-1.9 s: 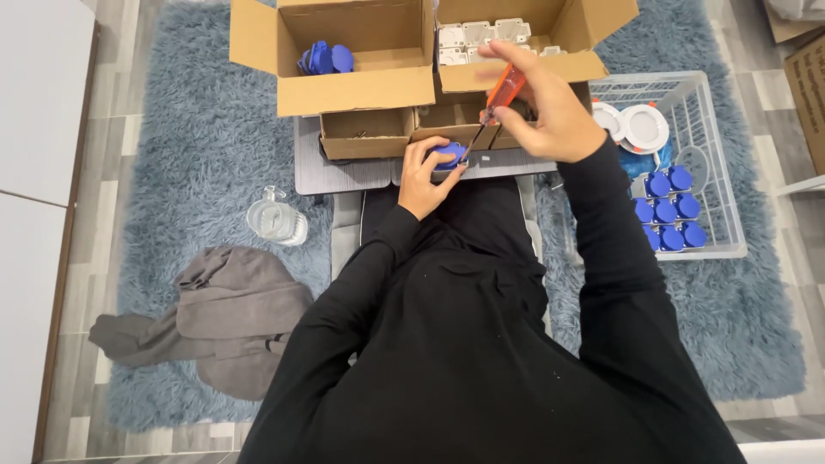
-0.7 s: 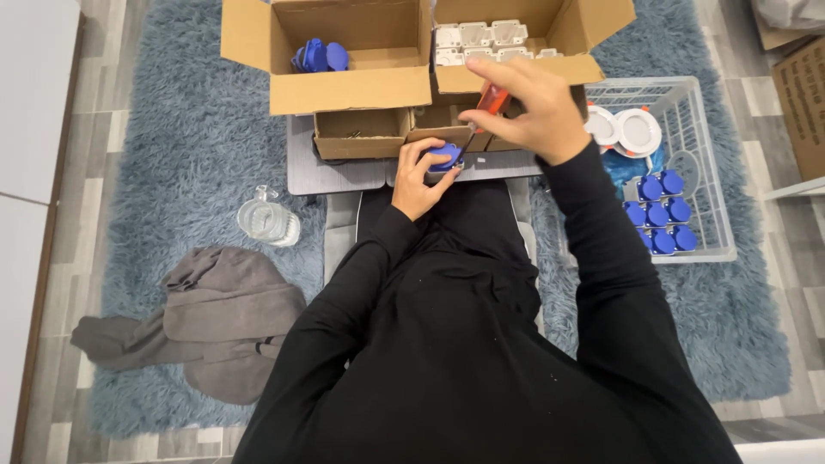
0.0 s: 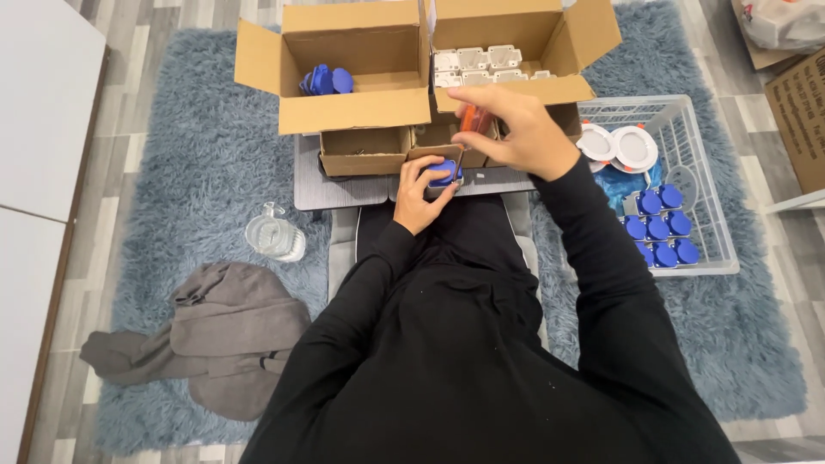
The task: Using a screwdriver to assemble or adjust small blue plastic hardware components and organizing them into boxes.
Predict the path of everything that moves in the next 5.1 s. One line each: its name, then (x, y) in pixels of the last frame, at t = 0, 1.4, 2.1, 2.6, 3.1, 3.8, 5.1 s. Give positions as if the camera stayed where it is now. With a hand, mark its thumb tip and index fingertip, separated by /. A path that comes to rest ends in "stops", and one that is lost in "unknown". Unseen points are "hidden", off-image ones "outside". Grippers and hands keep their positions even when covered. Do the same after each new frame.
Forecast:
orange-handled screwdriver: (470, 126) (470, 127) (470, 128) (472, 131) (471, 127) (468, 127) (435, 133)
right hand: (459, 142)/(451, 91) (458, 143)/(450, 93) (463, 145)/(449, 92) (484, 144)/(450, 92) (445, 129)/(453, 79) (460, 147)/(454, 92) (424, 141)/(438, 115)

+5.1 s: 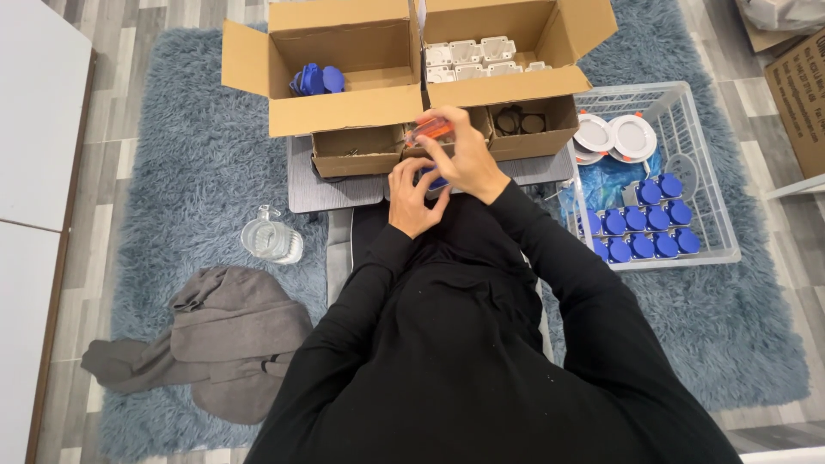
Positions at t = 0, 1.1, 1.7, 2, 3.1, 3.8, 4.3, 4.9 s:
orange-handled screwdriver: (427, 131) (469, 111) (476, 113) (484, 115) (504, 137) (500, 130) (482, 136) (485, 137)
small metal screw: hidden (370, 130) (372, 131) (373, 136) (459, 195) (453, 187) (451, 193) hidden
left hand: (450, 184)/(443, 173) (365, 136)/(364, 129) (366, 139)/(364, 133) (369, 147)/(361, 140) (433, 207)/(451, 177) (451, 202)/(442, 174) stops
right hand: (416, 139)/(429, 112) (481, 113)/(511, 85) (493, 115)/(525, 90) (502, 116)/(535, 90) (506, 137)/(523, 83) (500, 131)/(520, 82) (484, 150)/(488, 91) (493, 152)/(475, 94)

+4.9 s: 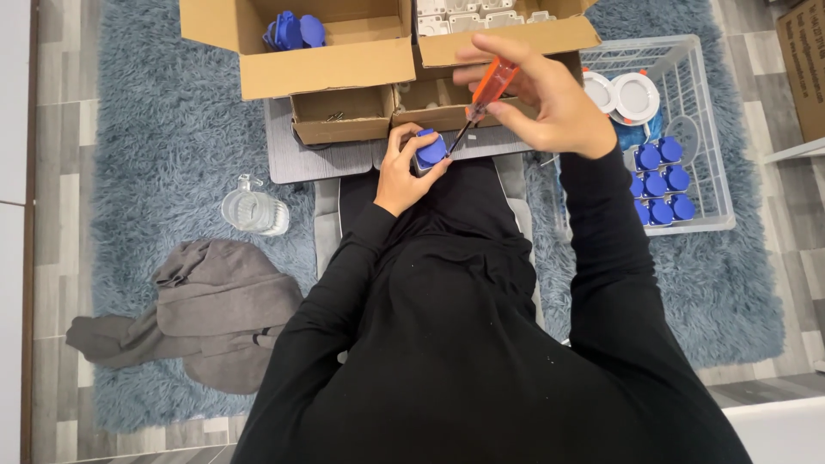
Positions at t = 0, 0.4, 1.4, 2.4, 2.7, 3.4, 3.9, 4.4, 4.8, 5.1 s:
right hand: (494, 112)/(477, 42) (460, 102)/(474, 39) (496, 108)/(474, 40) (458, 115)/(465, 56) (478, 116)/(460, 51) (475, 115)/(459, 52) (455, 112)/(464, 53) (471, 122)/(462, 62) (465, 111)/(463, 54) (477, 121)/(466, 57)

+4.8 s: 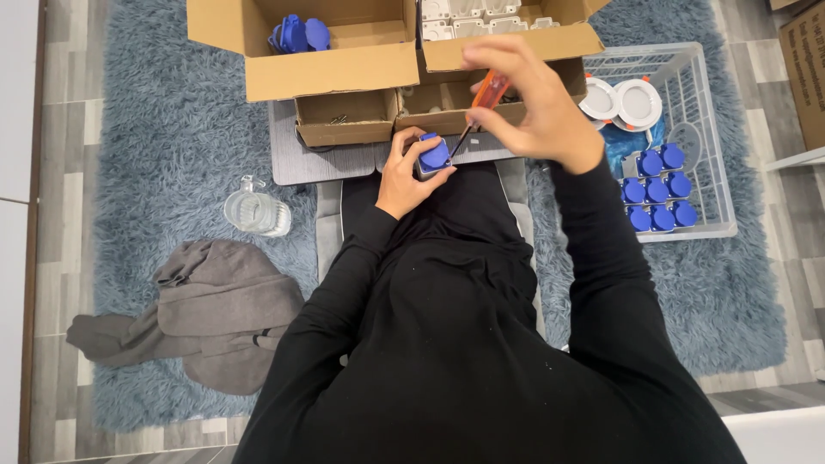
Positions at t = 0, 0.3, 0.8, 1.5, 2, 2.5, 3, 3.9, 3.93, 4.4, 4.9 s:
orange-handled screwdriver: (483, 102) (484, 102) (476, 112) (475, 107) (480, 103) (477, 106) (471, 83) (441, 95) (447, 92) (480, 93) (483, 91)
left hand: (451, 170)/(438, 142) (451, 170)/(438, 141) (451, 170)/(438, 141) (451, 171)/(438, 142) (451, 171)/(438, 142) (450, 171)/(437, 142) (449, 167)/(436, 140) (420, 150)/(407, 129) (410, 143)/(397, 123) (366, 115)/(364, 104) (366, 109)/(366, 102)
right hand: (469, 114)/(468, 58) (480, 124)/(471, 62) (482, 128)/(457, 69) (485, 123)/(463, 62) (459, 105)/(472, 53) (462, 110)/(478, 54) (473, 87)/(508, 46) (445, 98)/(471, 70) (452, 96)/(479, 69) (499, 87)/(533, 67) (502, 84)/(536, 63)

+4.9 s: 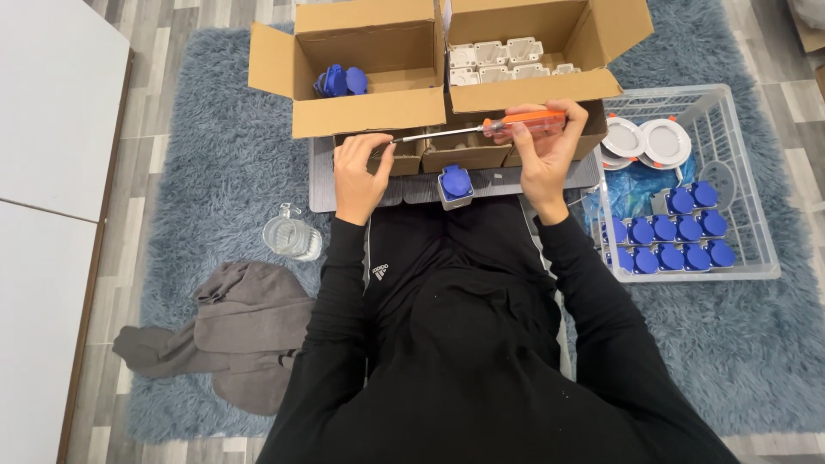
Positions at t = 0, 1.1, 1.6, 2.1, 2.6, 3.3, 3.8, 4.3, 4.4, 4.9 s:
orange-handled screwdriver: (500, 128) (511, 137) (503, 157) (496, 172) (434, 184) (422, 155) (439, 156) (447, 158) (452, 163) (451, 165)
small metal screw: (396, 142) (399, 168) (398, 178) hidden hidden hidden hidden hidden hidden hidden
left hand: (393, 145)/(393, 138) (399, 175)/(399, 167) (388, 183)/(391, 174) (446, 222)/(435, 187) (448, 200)/(434, 158) (435, 166)/(402, 126) (448, 157)/(442, 130) (454, 156)/(461, 122) (446, 154)/(463, 124) (444, 158)/(460, 127)
right hand: (518, 121)/(549, 102) (529, 134)/(566, 112) (522, 158)/(558, 139) (493, 177)/(519, 123) (457, 189)/(469, 146) (443, 206)/(449, 182) stops

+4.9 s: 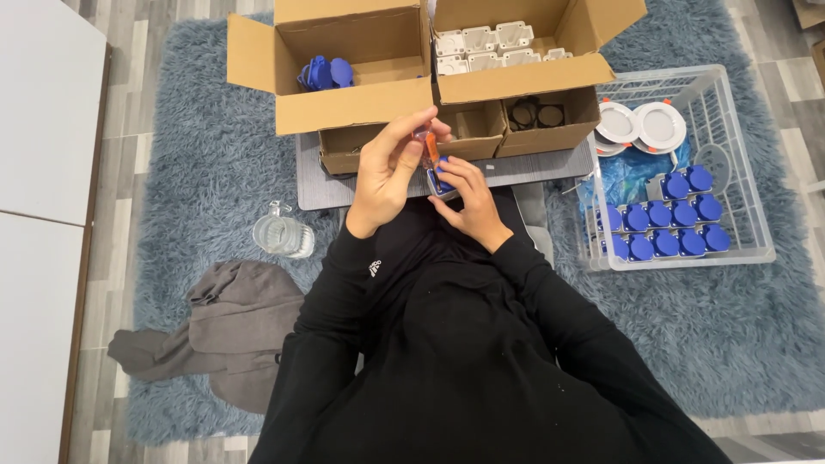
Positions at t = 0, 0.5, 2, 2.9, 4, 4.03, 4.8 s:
left hand: (422, 144)/(436, 112) (434, 148)/(441, 111) (441, 154)/(445, 113) (445, 155)/(445, 117) (434, 148)/(443, 112) stops

